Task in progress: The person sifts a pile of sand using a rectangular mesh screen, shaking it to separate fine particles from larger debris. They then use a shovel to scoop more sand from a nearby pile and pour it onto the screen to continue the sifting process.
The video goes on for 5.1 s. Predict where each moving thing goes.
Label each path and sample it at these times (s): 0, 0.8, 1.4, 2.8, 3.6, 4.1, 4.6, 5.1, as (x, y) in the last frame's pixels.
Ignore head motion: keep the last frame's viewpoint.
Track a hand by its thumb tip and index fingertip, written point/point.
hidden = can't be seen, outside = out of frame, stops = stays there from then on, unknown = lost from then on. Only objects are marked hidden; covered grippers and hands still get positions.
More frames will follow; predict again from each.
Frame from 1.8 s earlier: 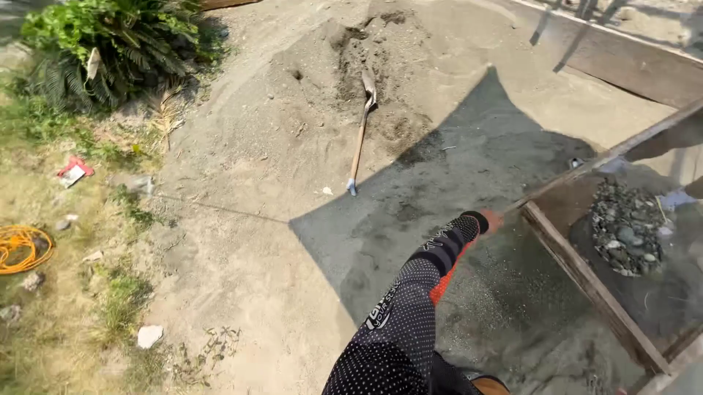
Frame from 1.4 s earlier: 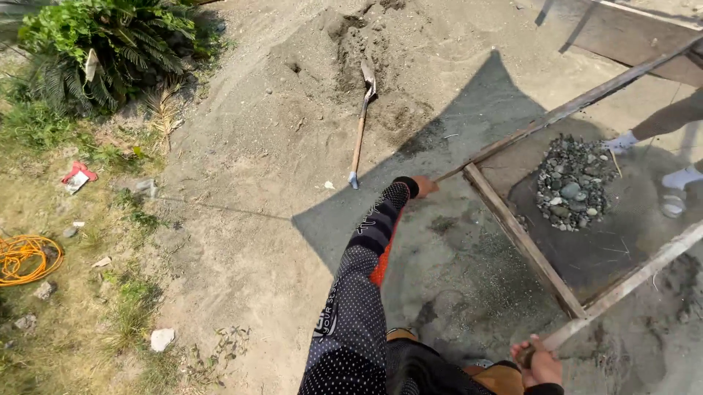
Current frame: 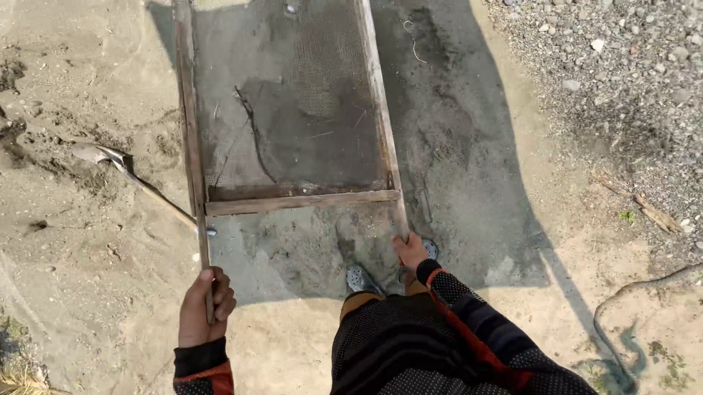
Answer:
wooden-framed mesh sifting screen: (283, 77) (397, 83) (356, 95) (354, 139) (367, 162) (359, 141) (372, 174) (370, 155)
left hand: (213, 270)/(223, 276) (342, 232)/(339, 233) (322, 250)/(320, 250) (317, 258)/(319, 262) (329, 294)/(328, 296) (324, 213)/(333, 225) (336, 259)/(340, 270) (338, 219)/(337, 219)
right hand: (393, 231)/(402, 245) (490, 196)/(496, 200) (455, 203)/(461, 202) (430, 239)/(440, 236) (432, 275)/(442, 278) (419, 182)/(421, 197) (432, 235)/(431, 248) (425, 180)/(425, 193)

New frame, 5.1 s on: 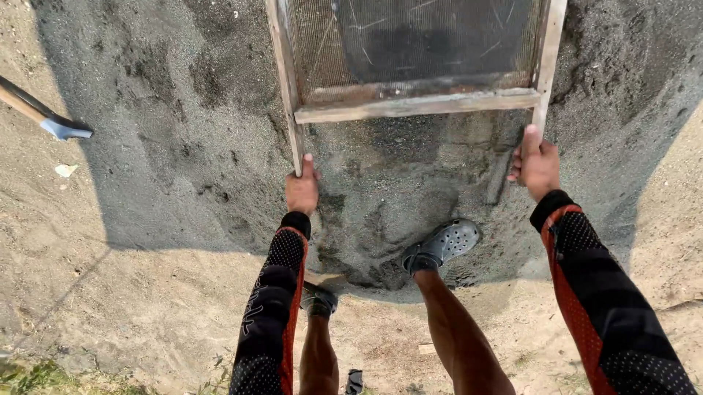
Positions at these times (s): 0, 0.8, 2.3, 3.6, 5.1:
wooden-framed mesh sifting screen: (417, 44) (399, 111) (412, 72) outside outside
left hand: (319, 181)/(317, 178) (308, 257)/(311, 272) (319, 226)/(320, 234) (321, 188)/(337, 194) (301, 199)/(298, 215)
right hand: (526, 137)/(513, 165) (484, 254)/(471, 271) (502, 205)/(491, 226) (536, 157)/(519, 184) (529, 184)/(510, 213)

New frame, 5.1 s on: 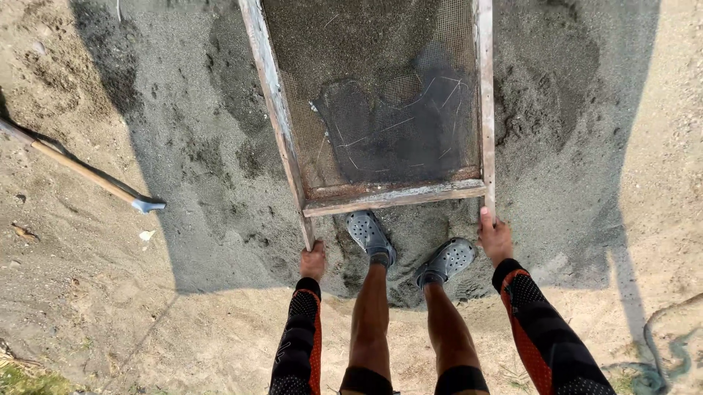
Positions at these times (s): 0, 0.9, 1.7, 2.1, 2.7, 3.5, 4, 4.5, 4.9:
wooden-framed mesh sifting screen: (379, 88) outside (413, 75) hidden (427, 143) (453, 164) (520, 61) (445, 177) (419, 160)
left hand: (323, 244)/(322, 256) (273, 283)/(280, 281) (314, 367)/(318, 370) (152, 355)/(200, 371) (327, 363)/(331, 362) outside/(347, 389) (188, 320)/(220, 328) outside (312, 361)/(309, 338)
right hand: (483, 214)/(477, 237) outside/(653, 298) (579, 380)/outside outside (572, 393)/(577, 391) outside outside outside (591, 329)/(585, 285)

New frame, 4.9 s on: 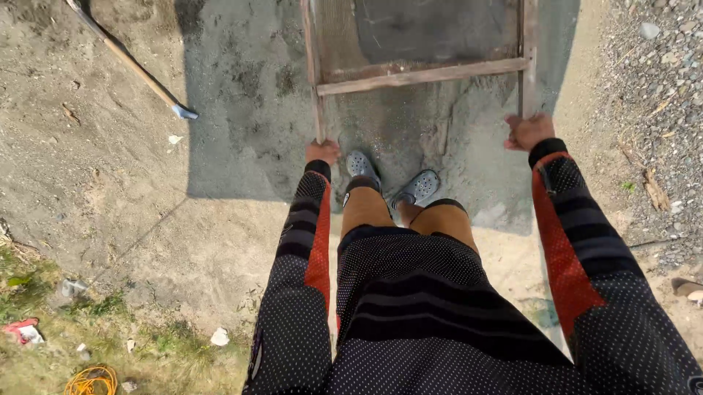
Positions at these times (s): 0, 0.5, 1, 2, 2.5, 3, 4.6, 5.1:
wooden-framed mesh sifting screen: (421, 33) (390, 36) (385, 70) (400, 33) (394, 72) (397, 40) outside outside
left hand: (333, 162)/(330, 157) (306, 81)/(308, 92) (331, 114)/(328, 123) (339, 121)/(337, 119) (333, 170)/(324, 176) (337, 109)/(338, 118) (334, 124)/(336, 133) unknown
right hand: (498, 162)/(499, 138) (443, 107)/(444, 109) (443, 114)/(432, 126) (453, 93)/(445, 113) (441, 160)/(432, 176) (448, 92)/(441, 114) (445, 112)/(441, 130) unknown

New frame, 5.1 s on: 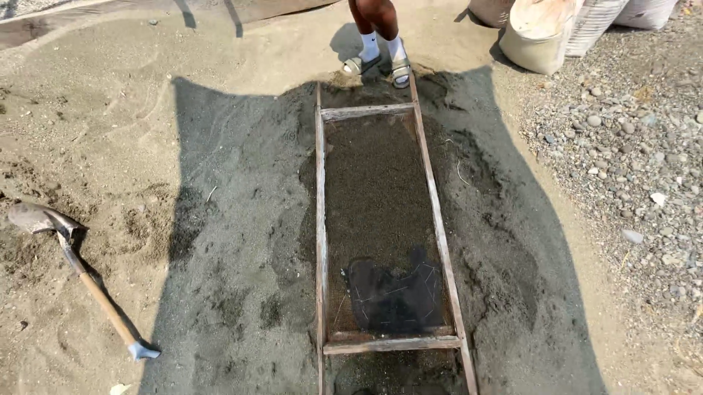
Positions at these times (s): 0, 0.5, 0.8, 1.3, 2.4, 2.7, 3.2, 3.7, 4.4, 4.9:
shovel with wooden shaft and blue grip: (82, 274) (82, 274) (82, 274) (82, 274) (82, 274) (82, 274) (85, 264) (73, 267) (74, 232) (165, 256)

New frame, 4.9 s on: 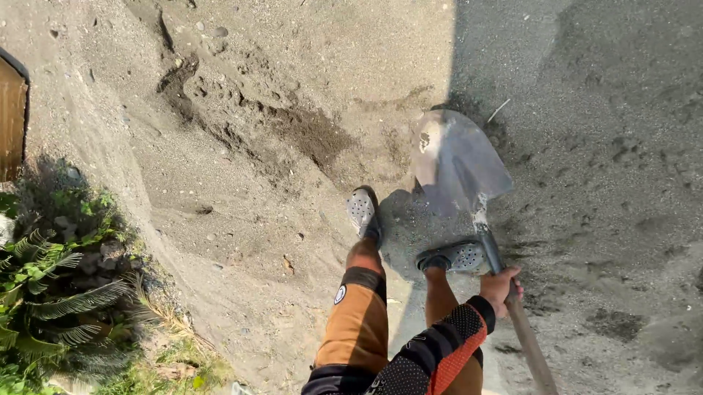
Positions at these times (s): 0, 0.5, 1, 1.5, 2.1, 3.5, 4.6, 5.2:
shovel with wooden shaft and blue grip: (491, 252) (569, 247) (353, 162) (401, 198) (374, 210) (418, 213) (645, 183) (482, 192)
left hand: (515, 265)/(516, 275) (607, 278)/(595, 279) (322, 110)/(323, 111) (376, 146)/(373, 149) (357, 163)/(355, 168) (506, 233)/(505, 238) outside (592, 230)/(584, 228)

